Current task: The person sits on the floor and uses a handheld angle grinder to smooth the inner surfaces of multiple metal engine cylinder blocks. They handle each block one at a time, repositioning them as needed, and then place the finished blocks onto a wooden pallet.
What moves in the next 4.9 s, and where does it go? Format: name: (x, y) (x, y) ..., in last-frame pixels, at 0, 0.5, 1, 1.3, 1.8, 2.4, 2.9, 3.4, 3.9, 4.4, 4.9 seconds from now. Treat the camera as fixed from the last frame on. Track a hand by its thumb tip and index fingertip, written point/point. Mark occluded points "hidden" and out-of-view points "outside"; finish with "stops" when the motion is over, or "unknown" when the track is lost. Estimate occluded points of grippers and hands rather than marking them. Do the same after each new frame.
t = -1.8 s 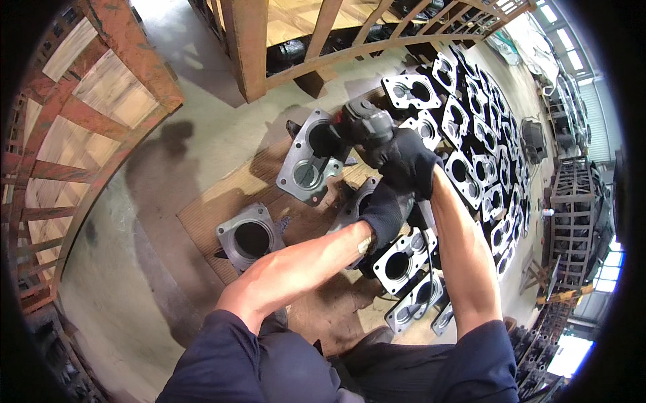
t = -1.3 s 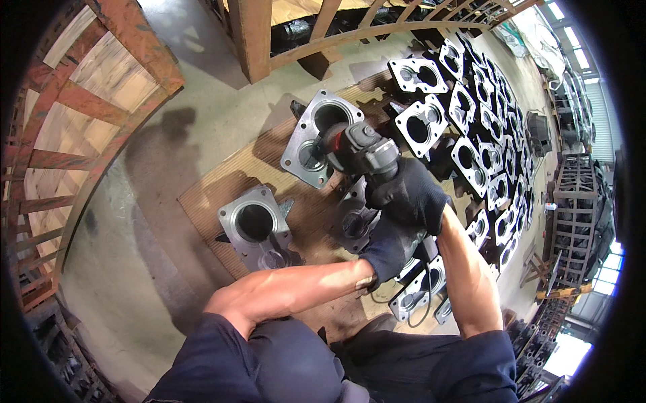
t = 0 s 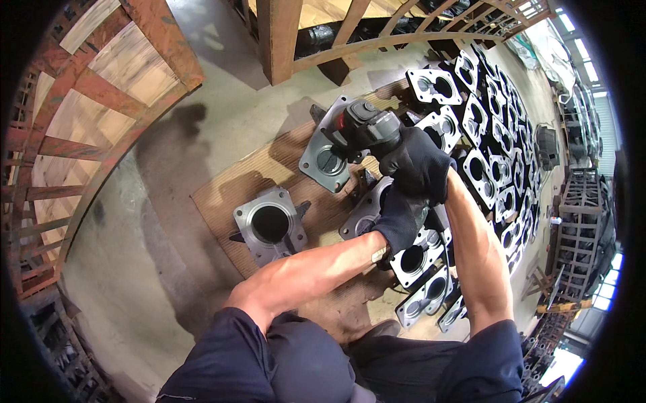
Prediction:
black and grey angle grinder: (390, 151) (387, 157) (387, 156) (387, 158) (383, 194) (382, 208) (389, 199) (397, 218) (393, 217) (385, 204) (456, 170)
left hand: (424, 197)/(425, 189) (423, 200)/(422, 192) (414, 204)/(416, 195) (416, 207)/(416, 200) (418, 235)/(422, 224) (416, 256)/(421, 247) (421, 247)/(427, 242) (428, 263)/(433, 254) (424, 266)/(432, 256) (425, 244)/(430, 229) (467, 235)/(461, 204)
right hand: (386, 164)/(381, 147) (389, 171)/(385, 156) (381, 168)/(379, 150) (384, 173)/(381, 158) (381, 207)/(379, 188) (375, 219)/(374, 194) (384, 216)/(381, 196) (387, 235)/(391, 209) (377, 234)/(382, 209) (381, 224)/(376, 196) (447, 188)/(448, 162)

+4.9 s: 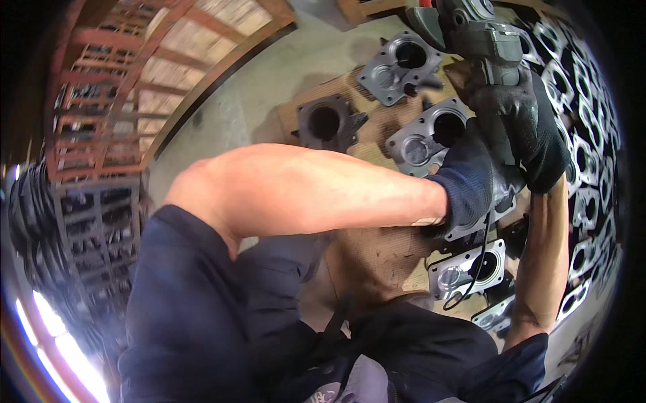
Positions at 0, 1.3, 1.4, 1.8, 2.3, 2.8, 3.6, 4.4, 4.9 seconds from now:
black and grey angle grinder: (497, 86) (398, 224) (387, 221) (385, 215) (363, 151) (357, 134) (353, 154) (360, 148) (400, 156)
left hand: (518, 180)/(513, 138) (438, 271)/(439, 253) (428, 267)/(432, 252) (428, 261)/(431, 246) (420, 199)/(420, 183) (414, 176)/(414, 167) (422, 192)/(420, 182) (415, 184)/(417, 178) (449, 208)/(444, 183)
right hand: (486, 104)/(483, 73) (380, 240)/(391, 211) (376, 237)/(385, 207) (367, 230)/(376, 204) (340, 166)/(346, 155) (347, 151)/(352, 133) (342, 166)/(345, 147) (339, 159)/(341, 141) (381, 172)/(387, 156)

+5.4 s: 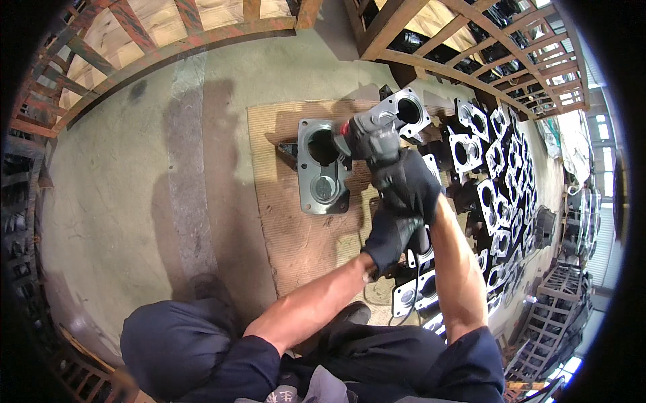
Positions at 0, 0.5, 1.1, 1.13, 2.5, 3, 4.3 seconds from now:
black and grey angle grinder: (389, 173) (391, 172) (388, 229) (390, 223) (392, 258) (381, 227) (383, 243)
left hand: (421, 218)/(415, 202) (419, 215)/(415, 202) (415, 275)/(413, 258) (416, 273)/(414, 254) (420, 301)/(419, 294) (412, 272)/(411, 264) (371, 247)/(382, 239)
right hand: (379, 185)/(376, 171) (383, 180)/(381, 175) (377, 239)/(377, 220) (379, 238)/(379, 220) (380, 272)/(387, 245) (370, 239)/(375, 219) (354, 243)/(359, 229)

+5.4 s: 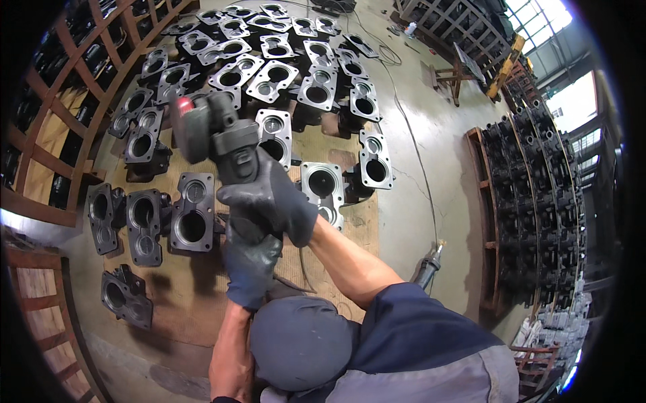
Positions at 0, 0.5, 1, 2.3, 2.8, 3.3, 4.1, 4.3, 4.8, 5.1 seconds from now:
black and grey angle grinder: (239, 171) (387, 169) (407, 212) (395, 219) stops
left hand: (280, 234)/(266, 215) (177, 203)/(165, 187) (119, 252)/(110, 238) (164, 235)/(138, 216) (178, 219)/(165, 196) (185, 228)/(176, 205) (174, 224)/(173, 225) (175, 232)/(174, 224) (184, 236)/(174, 223) (187, 235)/(180, 227)
right hand: (224, 195)/(228, 162) (385, 170)/(379, 159) (409, 204)/(402, 204) (389, 188)/(394, 198) (241, 237)/(245, 213) (238, 246)/(240, 218) (232, 243)/(244, 226) (225, 244)/(240, 229) (223, 234)/(242, 234) (273, 239)/(280, 240)

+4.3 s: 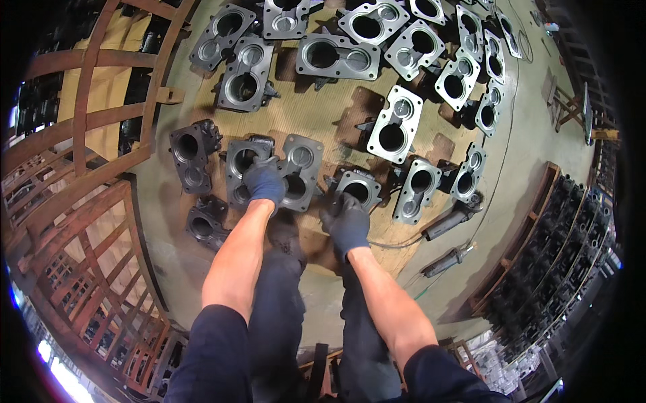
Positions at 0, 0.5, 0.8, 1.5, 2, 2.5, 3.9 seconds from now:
black and grey angle grinder: (454, 216) (454, 216) (454, 216) (451, 213) (468, 236) (409, 200) (370, 182)
left hand: (273, 173)/(272, 162) (282, 178)/(273, 162) (284, 175)/(277, 163) (257, 181)/(254, 156) (378, 246)/(388, 221) (405, 256)/(408, 226) (388, 231)/(395, 212)
right hand: (327, 209)/(341, 196) (325, 195)/(340, 196) (366, 217)/(369, 212) (440, 212)/(446, 220) (465, 234)/(462, 228) (420, 210)/(407, 191) (376, 189)/(371, 173)

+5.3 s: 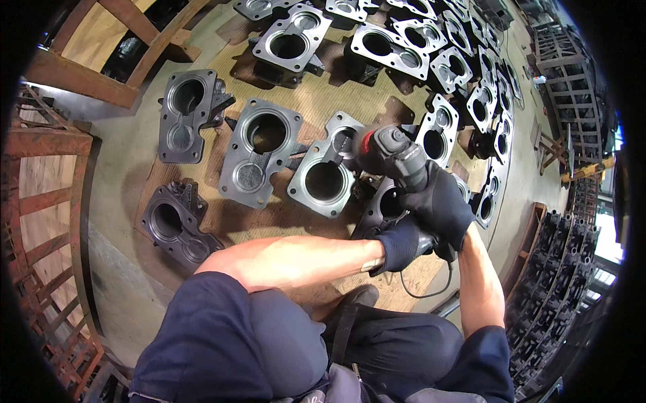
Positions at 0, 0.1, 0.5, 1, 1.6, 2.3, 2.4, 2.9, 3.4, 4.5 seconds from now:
black and grey angle grinder: (415, 183) (410, 172) (411, 169) (391, 163) (383, 166) (401, 198) (409, 168) (399, 210) (418, 188) (481, 254)
left hand: (440, 241)/(441, 232) (438, 231)/(441, 223) (438, 220)/(439, 217) (429, 220)/(431, 211) (420, 219)/(428, 209) (425, 250)/(426, 240) (431, 226)/(434, 219) (422, 261)/(417, 255) (413, 256)/(418, 250) (461, 126)/(474, 113)
right hand: (405, 198)/(409, 176) (400, 188)/(406, 166) (402, 181)/(406, 161) (385, 176)/(389, 153) (377, 183)/(380, 159) (393, 208)/(396, 187) (402, 183)/(405, 166) (387, 228)/(393, 202) (409, 201)/(410, 178) (485, 252)/(480, 247)

